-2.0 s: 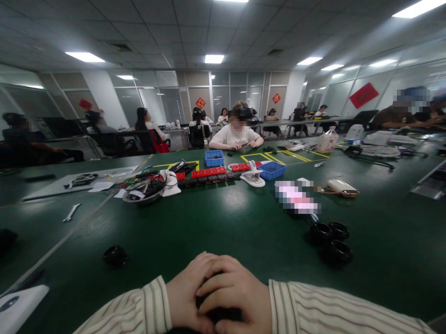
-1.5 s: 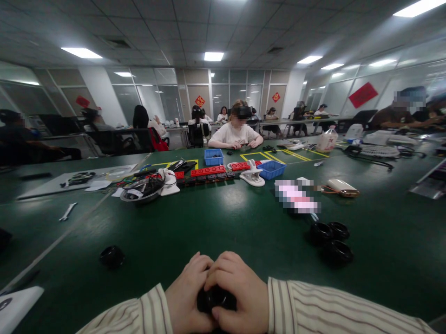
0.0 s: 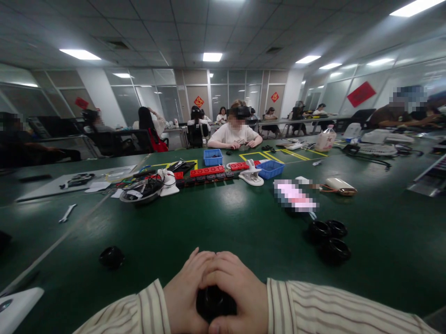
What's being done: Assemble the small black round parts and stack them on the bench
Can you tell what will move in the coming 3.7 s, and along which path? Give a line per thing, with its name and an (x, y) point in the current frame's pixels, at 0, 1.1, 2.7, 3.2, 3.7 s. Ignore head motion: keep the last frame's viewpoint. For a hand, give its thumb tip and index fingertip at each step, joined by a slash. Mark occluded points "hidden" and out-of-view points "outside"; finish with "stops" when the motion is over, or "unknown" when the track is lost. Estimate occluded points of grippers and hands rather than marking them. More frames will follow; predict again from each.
black round plastic part: (215, 302) (216, 300) (216, 309) (214, 293) hidden
left hand: outside/(225, 267) (224, 318)/(221, 283) (222, 307)/(227, 272) (218, 323)/(219, 276) (226, 309)/(220, 280)
right hand: outside/(199, 295) outside/(207, 289) (209, 332)/(189, 318) unknown

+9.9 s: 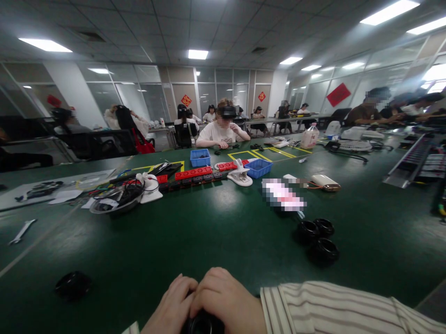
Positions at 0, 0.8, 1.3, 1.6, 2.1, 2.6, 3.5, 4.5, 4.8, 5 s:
black round plastic part: (203, 325) (203, 327) (197, 324) (198, 319) (199, 319) (198, 325) (199, 330) (199, 333) (202, 325) (201, 321)
left hand: (205, 325)/(205, 313) (200, 325)/(205, 291) outside/(210, 301) outside/(207, 275) outside/(203, 307) outside/(208, 276) outside/(214, 283) outside/(214, 282) outside/(204, 291) outside/(206, 301)
right hand: outside/(192, 319) outside/(190, 315) outside/(180, 333) outside/(176, 306) outside/(188, 313) outside/(180, 309) outside/(178, 324) outside/(177, 333) outside/(187, 310) outside/(189, 311)

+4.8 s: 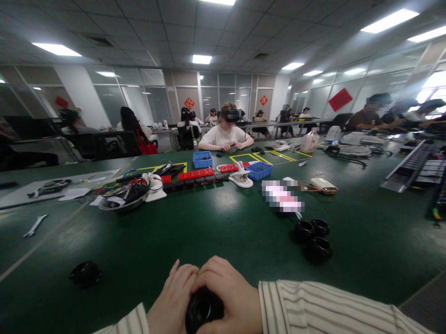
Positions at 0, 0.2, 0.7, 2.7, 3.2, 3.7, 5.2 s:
left hand: (210, 327)/(206, 282) (203, 325)/(207, 291) outside/(216, 278) (208, 297)/(214, 277) unknown
right hand: outside/(192, 295) outside/(193, 297) outside/(184, 320) (191, 313)/(188, 304) unknown

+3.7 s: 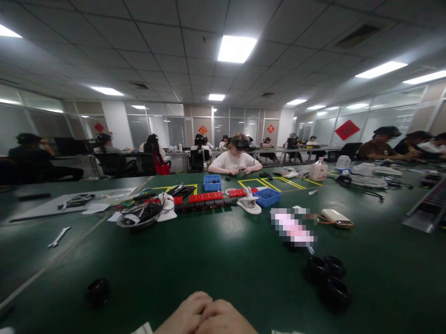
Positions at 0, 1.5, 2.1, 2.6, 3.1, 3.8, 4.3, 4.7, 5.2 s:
right hand: outside outside outside/(199, 333) outside outside/(200, 321) outside outside/(203, 327) outside outside/(202, 324)

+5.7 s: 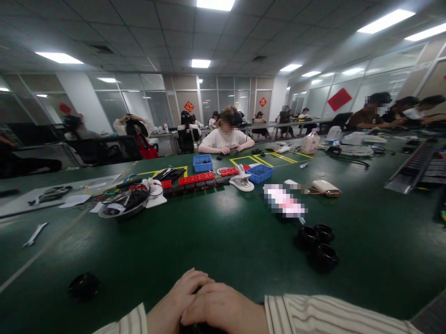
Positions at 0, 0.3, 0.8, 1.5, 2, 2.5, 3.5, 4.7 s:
black round plastic part: (201, 328) (204, 317) (204, 317) (205, 317) (206, 317) (208, 316) (207, 320) (207, 323)
left hand: outside/(217, 292) outside/(209, 277) outside/(216, 303) (210, 320)/(212, 307) (207, 331)/(220, 295) (207, 325)/(213, 299) (208, 319)/(206, 309) (212, 326)/(214, 301)
right hand: outside/(180, 328) outside/(187, 298) outside/(187, 328) outside/(196, 311) outside/(182, 333) outside/(194, 310) (197, 325)/(194, 312) outside/(193, 320)

